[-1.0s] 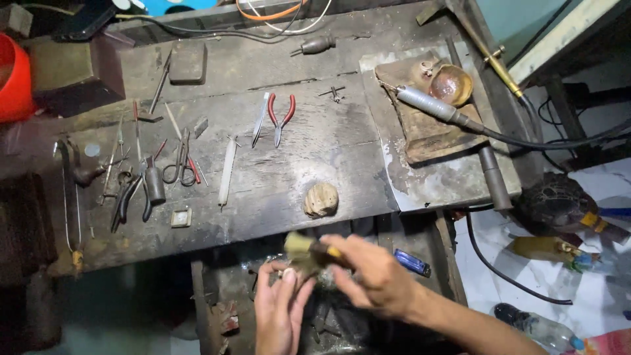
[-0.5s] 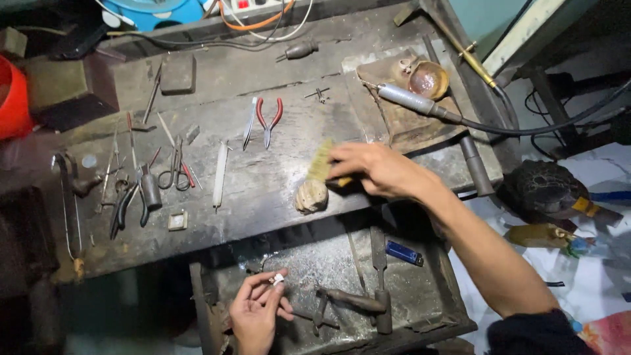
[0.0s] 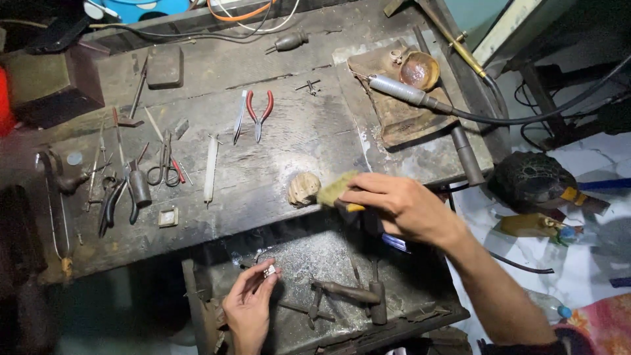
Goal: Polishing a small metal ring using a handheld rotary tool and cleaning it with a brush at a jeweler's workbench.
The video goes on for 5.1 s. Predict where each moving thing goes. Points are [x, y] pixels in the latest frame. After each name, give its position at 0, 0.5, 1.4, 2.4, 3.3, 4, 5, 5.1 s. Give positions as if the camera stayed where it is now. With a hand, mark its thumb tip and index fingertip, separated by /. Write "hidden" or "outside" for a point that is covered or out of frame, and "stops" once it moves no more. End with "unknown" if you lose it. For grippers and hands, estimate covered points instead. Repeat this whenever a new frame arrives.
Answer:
yellow-handled brush: [343, 193] [338, 195] [303, 147] hidden [236, 215] [298, 244] [304, 194] [327, 158]
small silver ring: [270, 270] [271, 273] [274, 275] [274, 276] [277, 276] [279, 266] [250, 245] [248, 247]
left hand: [275, 278]/[269, 265] [277, 279]/[275, 260] [279, 282]/[269, 262] [279, 281]/[272, 265] [281, 281]/[276, 270] [271, 268]/[280, 263] [251, 254]/[246, 237] [250, 255]/[246, 238]
right hand: [363, 208]/[341, 196] [374, 205]/[345, 188] [322, 147]/[308, 134] [271, 174]/[251, 170] [296, 219]/[231, 210] [305, 254]/[305, 231] [342, 202]/[309, 191] [355, 176]/[330, 155]

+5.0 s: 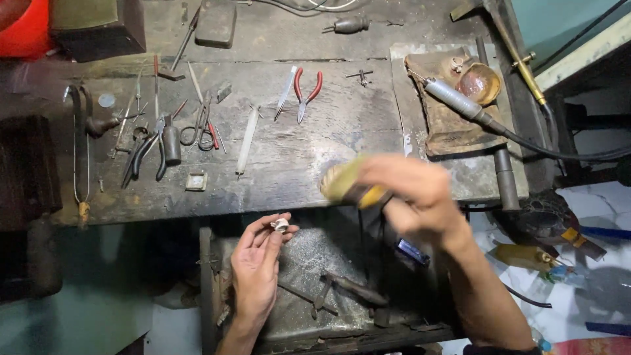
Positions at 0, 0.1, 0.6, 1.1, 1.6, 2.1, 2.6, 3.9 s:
yellow-handled brush: [357, 186] [380, 154] [329, 217] [321, 135] [295, 184] [325, 226] [344, 223] [358, 113]
small silver ring: [280, 226] [277, 227] [267, 229] [261, 229] [264, 231] [286, 237] [295, 237] [336, 150]
left hand: [280, 235]/[277, 217] [279, 235]/[276, 217] [269, 233]/[266, 221] [263, 235]/[255, 219] [271, 237]/[265, 222] [288, 241]/[275, 216] [298, 240]/[289, 223] [337, 158]/[329, 142]
right hand: [393, 202]/[362, 184] [405, 177]/[383, 151] [347, 251]/[318, 221] [316, 157]/[306, 126] [321, 217]/[289, 185] [349, 247]/[360, 230] [396, 241]/[369, 231] [355, 153]/[355, 148]

